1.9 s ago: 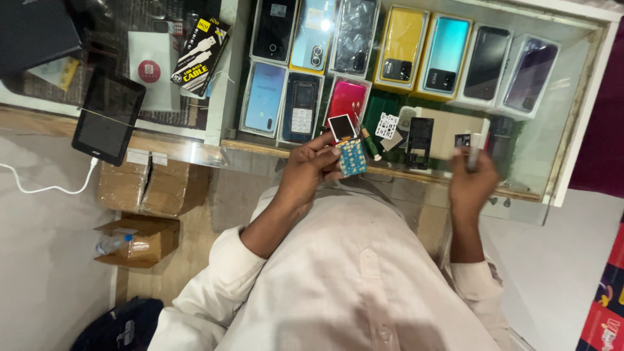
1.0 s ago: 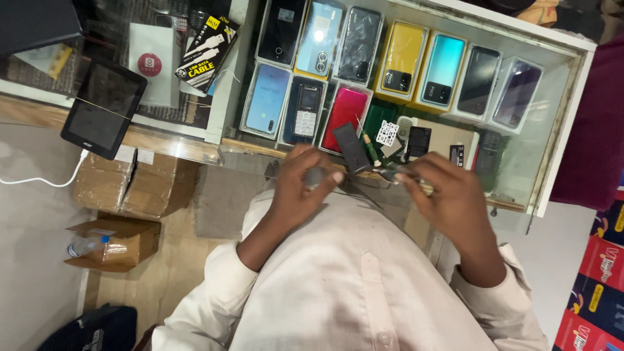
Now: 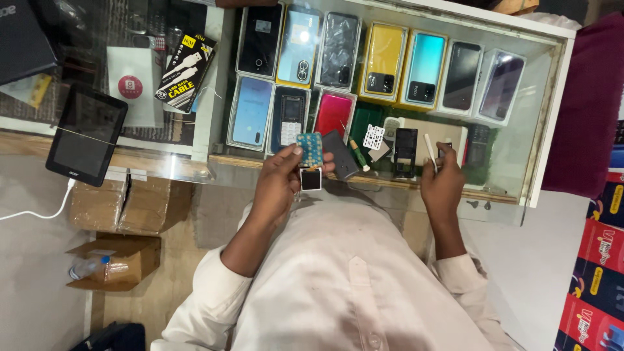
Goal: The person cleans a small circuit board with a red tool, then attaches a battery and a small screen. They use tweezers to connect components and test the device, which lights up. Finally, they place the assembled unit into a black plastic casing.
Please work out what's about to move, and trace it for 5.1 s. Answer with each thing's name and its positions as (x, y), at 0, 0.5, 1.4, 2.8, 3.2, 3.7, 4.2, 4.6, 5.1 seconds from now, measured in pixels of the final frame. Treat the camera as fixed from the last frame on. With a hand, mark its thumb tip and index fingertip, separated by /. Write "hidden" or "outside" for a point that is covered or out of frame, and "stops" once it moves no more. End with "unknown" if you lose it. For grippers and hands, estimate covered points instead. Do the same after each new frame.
blue circuit board with small screen: (310, 160) (311, 144) (251, 152) (291, 151) (289, 140) (288, 144) (287, 157) stops
black plastic phone casing: (405, 151) (408, 149) (309, 161) (331, 147) stops
dark grey phone back cover: (340, 156) (340, 156) (340, 156) (340, 156) (340, 156) (366, 133) stops
white phone keypad: (373, 137) (373, 137) (373, 137) (373, 137) (380, 119) (381, 113) stops
small green screwdriver: (358, 154) (358, 154) (358, 154) (369, 142) (376, 128) (378, 125) (385, 128) stops
small square phone display piece: (379, 151) (379, 151) (379, 151) hidden hidden (406, 125) stops
left hand: (298, 149)/(317, 143) (294, 133)/(314, 123) (229, 148)/(249, 133) (282, 145)/(294, 134) (280, 134)/(295, 125) (279, 138)/(290, 130) (278, 151)/(290, 140) (278, 155)/(290, 145) (283, 153)/(295, 144)
right hand: (428, 156)/(438, 139) (393, 159)/(415, 140) (314, 179)/(317, 142) (369, 145)/(375, 140) (371, 137)/(379, 136) (375, 129)/(382, 131) (361, 164)/(356, 157) (353, 167)/(355, 155) (349, 159)/(352, 156)

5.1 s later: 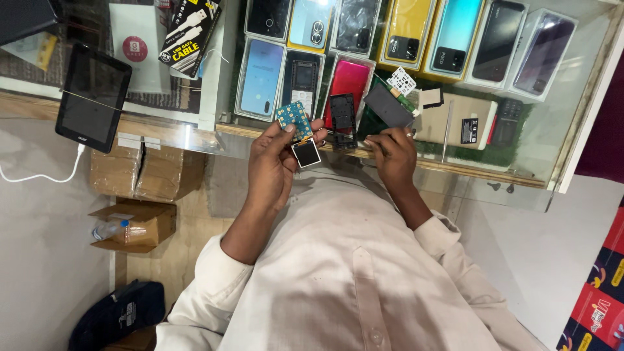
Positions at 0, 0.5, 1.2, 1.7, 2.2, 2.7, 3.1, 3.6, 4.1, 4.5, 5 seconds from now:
blue circuit board with small screen: (298, 134) (299, 134) (304, 131) (306, 131) (305, 129) (306, 130) (304, 130) (310, 133) (340, 128) (385, 121) (402, 133)
left hand: (291, 125)/(305, 116) (291, 126)/(304, 116) (297, 122)/(311, 113) (298, 122)/(313, 113) (297, 120)/(313, 110) (298, 122)/(313, 112) (295, 120)/(311, 111) (302, 122)/(318, 114) (338, 128)/(347, 121) (380, 132)/(384, 117) (349, 117)/(331, 103)
right hand: (363, 134)/(366, 131) (393, 113)/(394, 111) (367, 133)/(370, 128) (361, 132)/(364, 130) (366, 121)/(374, 120) (386, 115)/(391, 111) (366, 128)/(367, 123) (395, 108)/(394, 103) (394, 115)/(394, 117) (389, 129)/(391, 124) (410, 132)/(412, 128)

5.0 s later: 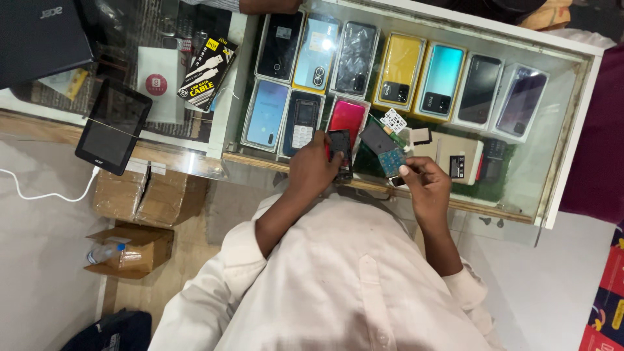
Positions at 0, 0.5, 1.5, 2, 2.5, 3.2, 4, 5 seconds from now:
blue circuit board with small screen: (394, 167) (390, 162) (427, 163) (416, 164) (392, 176) (387, 176) (386, 183) (382, 205)
black plastic phone casing: (339, 153) (354, 150) (357, 155) (344, 167) (363, 196) (377, 198) (377, 207) (376, 228)
left hand: (345, 150)/(329, 137) (354, 146)/(347, 118) (344, 153)/(349, 133) (354, 158)/(349, 129) (363, 159)/(369, 148) (367, 167)/(380, 143) (374, 182)/(383, 157) (377, 188)/(389, 172)
right hand: (402, 166)/(404, 162) (394, 159)/(395, 154) (437, 164)/(441, 158) (425, 164)/(429, 158) (403, 178)/(410, 164) (395, 175)/(403, 162) (400, 180)/(407, 173) (403, 200)/(397, 181)

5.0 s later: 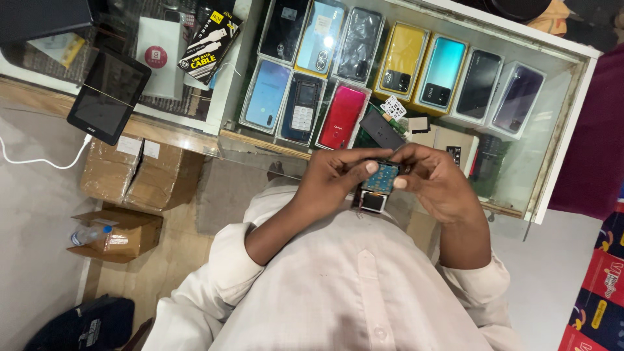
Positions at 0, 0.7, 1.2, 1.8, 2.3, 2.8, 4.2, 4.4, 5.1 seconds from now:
blue circuit board with small screen: (378, 185) (380, 176) (377, 175) (378, 176) (376, 177) (372, 176) (361, 141) (367, 146) (363, 163)
black plastic phone casing: (375, 188) (379, 179) (375, 179) (376, 181) (374, 181) (371, 179) (364, 141) (369, 145) (364, 160)
left hand: (375, 166)/(387, 152) (370, 164)/(378, 143) (369, 162)/(376, 145) (368, 163)/(376, 147) (368, 162)/(375, 147) (369, 159)/(374, 149) (348, 160)/(342, 118) (355, 168)/(360, 131) (363, 149)/(380, 134)
right hand: (399, 182)/(394, 163) (392, 166)/(388, 150) (388, 167)/(388, 153) (389, 165)/(390, 153) (387, 169)/(391, 157) (384, 169)/(390, 158) (409, 139)/(398, 125) (412, 139)/(407, 127) (411, 135)/(404, 131)

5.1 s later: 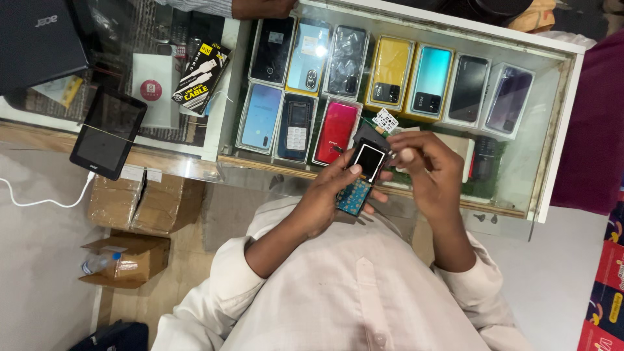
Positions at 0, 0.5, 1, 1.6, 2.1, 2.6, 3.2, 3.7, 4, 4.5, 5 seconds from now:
blue circuit board with small screen: (360, 179) (358, 179) (356, 184) (349, 193) (353, 204) (359, 223) (361, 212) (366, 210) (367, 213) (364, 220) (365, 223)
black plastic phone casing: (361, 176) (359, 176) (357, 179) (355, 171) (363, 183) (377, 206) (376, 193) (376, 190) (377, 192) (374, 200) (375, 201)
left hand: (358, 166)/(375, 149) (357, 175)/(366, 142) (351, 174)/(364, 142) (335, 158)/(359, 140) (356, 177)/(373, 152) (374, 196)/(396, 190) (367, 174)/(391, 180) (362, 167)/(396, 161) (359, 187)/(399, 167) (358, 197)/(394, 176) (360, 198)/(391, 174)
right hand: (405, 150)/(398, 145) (389, 160)/(404, 141) (355, 183)/(376, 152) (361, 203)/(364, 187) (416, 160)/(416, 138) (376, 162)/(361, 162) (393, 159)/(386, 145) (399, 167)/(406, 170) (400, 168)/(402, 172) (395, 185)/(394, 178) (380, 184)/(391, 166)

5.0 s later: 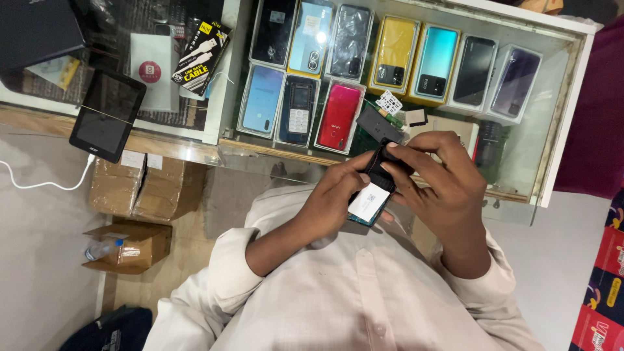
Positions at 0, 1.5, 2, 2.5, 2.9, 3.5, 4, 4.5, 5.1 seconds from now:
blue circuit board with small screen: (369, 204) (361, 222) (360, 225) (356, 224) (358, 222) (366, 218) (375, 211) (370, 212) (372, 216)
black plastic phone casing: (378, 181) (371, 200) (370, 203) (366, 203) (368, 202) (374, 199) (381, 193) (381, 192) (383, 196)
left hand: (364, 179)/(395, 155) (365, 176)/(369, 189) (360, 183)/(361, 196) (361, 172)/(359, 192) (366, 176)/(368, 187) (374, 165)/(357, 185) (376, 179)/(381, 184) (372, 181)/(371, 186) (376, 187)/(369, 192)
right hand: (385, 163)/(396, 145) (376, 182)/(384, 172) (377, 184)/(381, 175) (374, 186)/(402, 161) (384, 177)/(387, 166) (386, 169)/(387, 158) (391, 161)/(395, 137) (381, 171)/(376, 151) (383, 176)/(378, 162)

